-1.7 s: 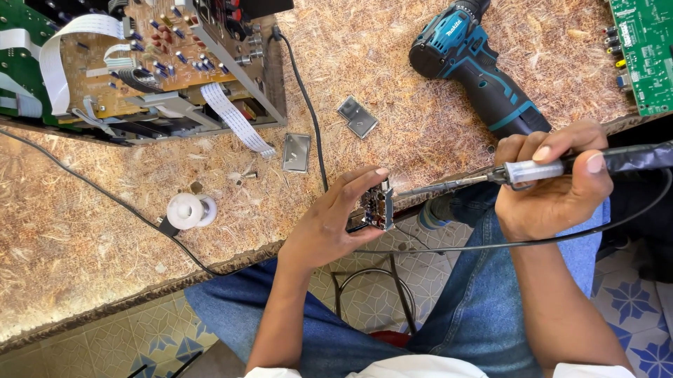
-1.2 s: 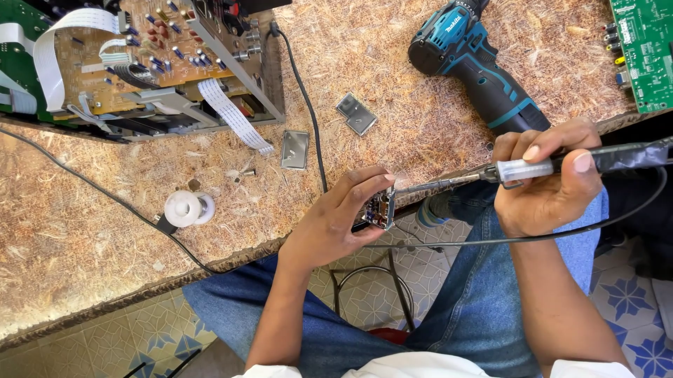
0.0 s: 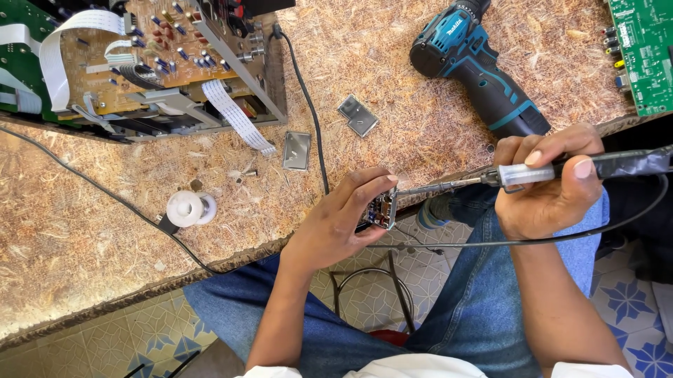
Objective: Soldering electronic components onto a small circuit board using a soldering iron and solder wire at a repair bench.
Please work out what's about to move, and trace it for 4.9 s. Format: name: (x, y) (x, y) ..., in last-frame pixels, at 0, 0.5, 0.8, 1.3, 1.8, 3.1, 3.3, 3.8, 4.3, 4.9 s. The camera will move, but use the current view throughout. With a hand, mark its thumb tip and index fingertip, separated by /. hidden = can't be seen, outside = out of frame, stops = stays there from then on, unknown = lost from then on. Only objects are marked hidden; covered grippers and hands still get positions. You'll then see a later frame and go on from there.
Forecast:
soldering iron with black taped handle: (525, 174) (525, 176) (527, 179) (528, 180) (529, 178) (546, 170) (544, 171) stops
small green circuit board in metal frame: (383, 208) (383, 208) (383, 209) (384, 210) (385, 209) (386, 229) (390, 230) (392, 234) stops
left hand: (386, 231)/(389, 184) (386, 230)/(390, 183) (387, 229)/(390, 183) (388, 229)/(390, 184) (388, 231)/(392, 184) (388, 256)/(385, 199) (390, 257)/(387, 201) (390, 259)/(390, 209) stops
right hand: (578, 159)/(541, 164) (578, 163)/(540, 165) (578, 168)/(541, 168) (580, 170)/(542, 168) (584, 166)/(543, 167) (606, 145)/(555, 158) (601, 146)/(553, 157) (598, 148)/(548, 160) (594, 144)/(545, 158) (594, 142)/(545, 156)

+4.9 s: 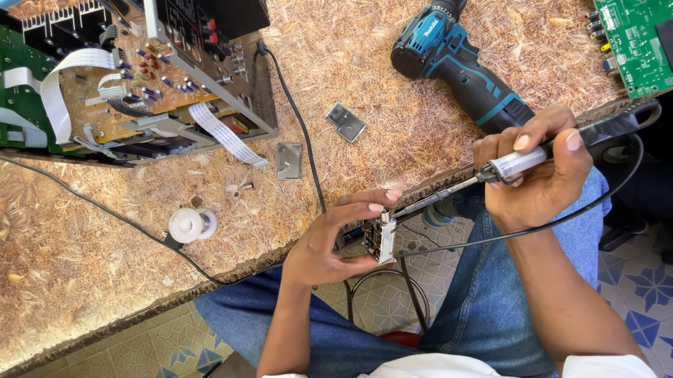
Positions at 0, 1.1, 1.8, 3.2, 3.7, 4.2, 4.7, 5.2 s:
soldering iron with black taped handle: (518, 163) (412, 170) (421, 197) (433, 164) (447, 159) (472, 167) (468, 192) (410, 246)
small green circuit board in metal frame: (381, 237) (366, 206) (379, 218) (367, 177) (369, 169) stops
white solder wire spool: (190, 225) (190, 225) (190, 225) (190, 225) (190, 225) (190, 225) (163, 279) (354, 268)
left hand: (383, 261)/(376, 212) (386, 211)/(337, 193) (395, 259)/(388, 210) (397, 216)/(381, 199) (389, 205)/(379, 188) (207, 230)/(139, 241) (188, 254)/(164, 260) (367, 279)/(366, 233)
right hand: (567, 132)/(523, 148) (375, 221)/(400, 183) (397, 222)/(410, 216) (415, 192)/(420, 180) (424, 183)/(435, 171) (461, 211)/(477, 183) (464, 236)/(469, 204) (383, 282)/(400, 258)

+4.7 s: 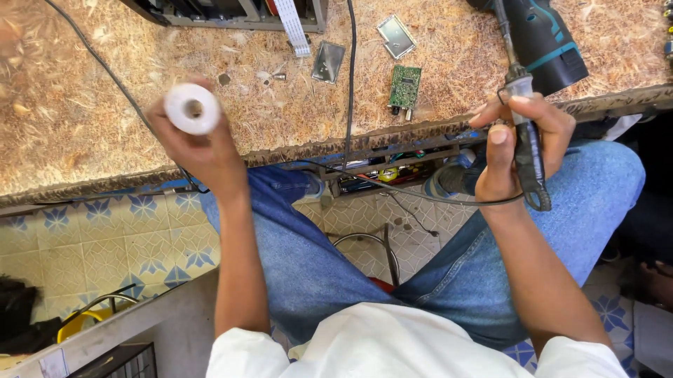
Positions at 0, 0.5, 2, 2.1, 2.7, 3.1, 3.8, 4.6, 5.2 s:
soldering iron with black taped handle: (519, 90) (442, 140) (518, 149) (526, 158) (504, 159) (499, 155) (499, 145) (500, 137) (484, 160)
white solder wire spool: (192, 109) (377, 157) (377, 106) (375, 102) (378, 116) stops
left hand: (222, 94)/(196, 93) (389, 167)/(398, 127) (395, 109)/(391, 99) (391, 103)/(387, 96) (390, 109)/(384, 101) (387, 106)/(385, 99) (387, 108)/(385, 97) (386, 106)/(386, 95) (392, 109)/(388, 97)
right hand: (501, 133)/(513, 109) (402, 175)/(430, 148) (505, 175)/(518, 165) (525, 185)/(529, 175) (516, 165)/(523, 163) (514, 160)/(519, 160) (515, 143)/(516, 146) (520, 134)/(518, 139) (486, 175)/(489, 169)

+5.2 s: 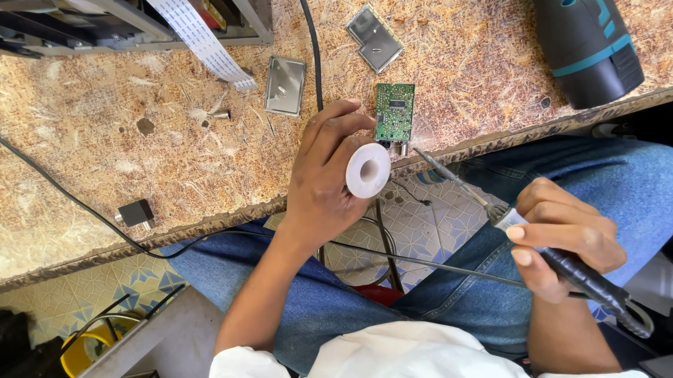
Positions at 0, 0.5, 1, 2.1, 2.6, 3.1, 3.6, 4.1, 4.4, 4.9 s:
soldering iron with black taped handle: (512, 223) (500, 216) (498, 217) (498, 219) (522, 214) (527, 195) (530, 186) (532, 182) stops
right hand: (517, 249)/(519, 233) (503, 243)/(501, 226) (501, 244)/(500, 226) (502, 245)/(499, 228) (539, 233)/(531, 217) (554, 202)/(548, 188) (562, 184)/(553, 178) (567, 182)/(556, 175) stops

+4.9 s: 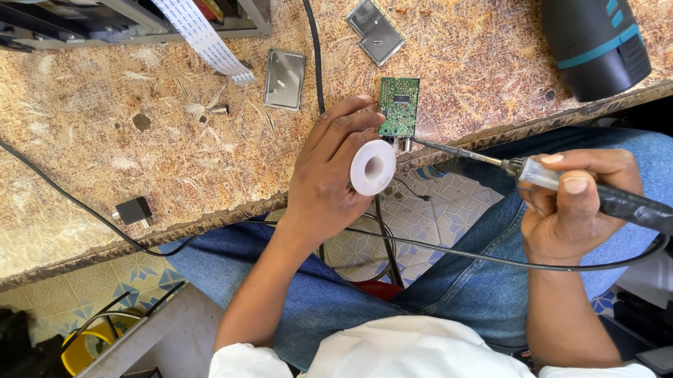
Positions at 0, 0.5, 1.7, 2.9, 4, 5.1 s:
right hand: (577, 174)/(563, 168) (582, 183)/(564, 170) (584, 192)/(562, 168) (586, 191)/(563, 168) (589, 194)/(566, 167) (591, 188)/(559, 166)

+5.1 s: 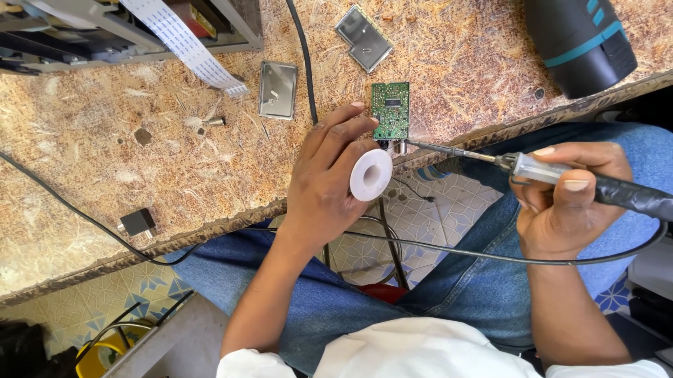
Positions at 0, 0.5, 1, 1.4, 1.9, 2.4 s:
soldering iron with black taped handle: (537, 169) (538, 169) (534, 168) (532, 167) (539, 167) (641, 221)
white solder wire spool: (370, 175) (368, 175) (368, 175) (366, 173) (342, 178) (251, 182)
left hand: (384, 160)/(376, 148) (383, 156)/(378, 147) (383, 153)/(384, 151) (379, 152)/(382, 151) (369, 156)/(364, 144) (282, 174)/(236, 147)
right hand: (580, 183)/(551, 162) (578, 177)/(548, 159) (567, 172)/(528, 156) (567, 168)/(529, 153) (578, 163)/(535, 152) outside/(632, 205)

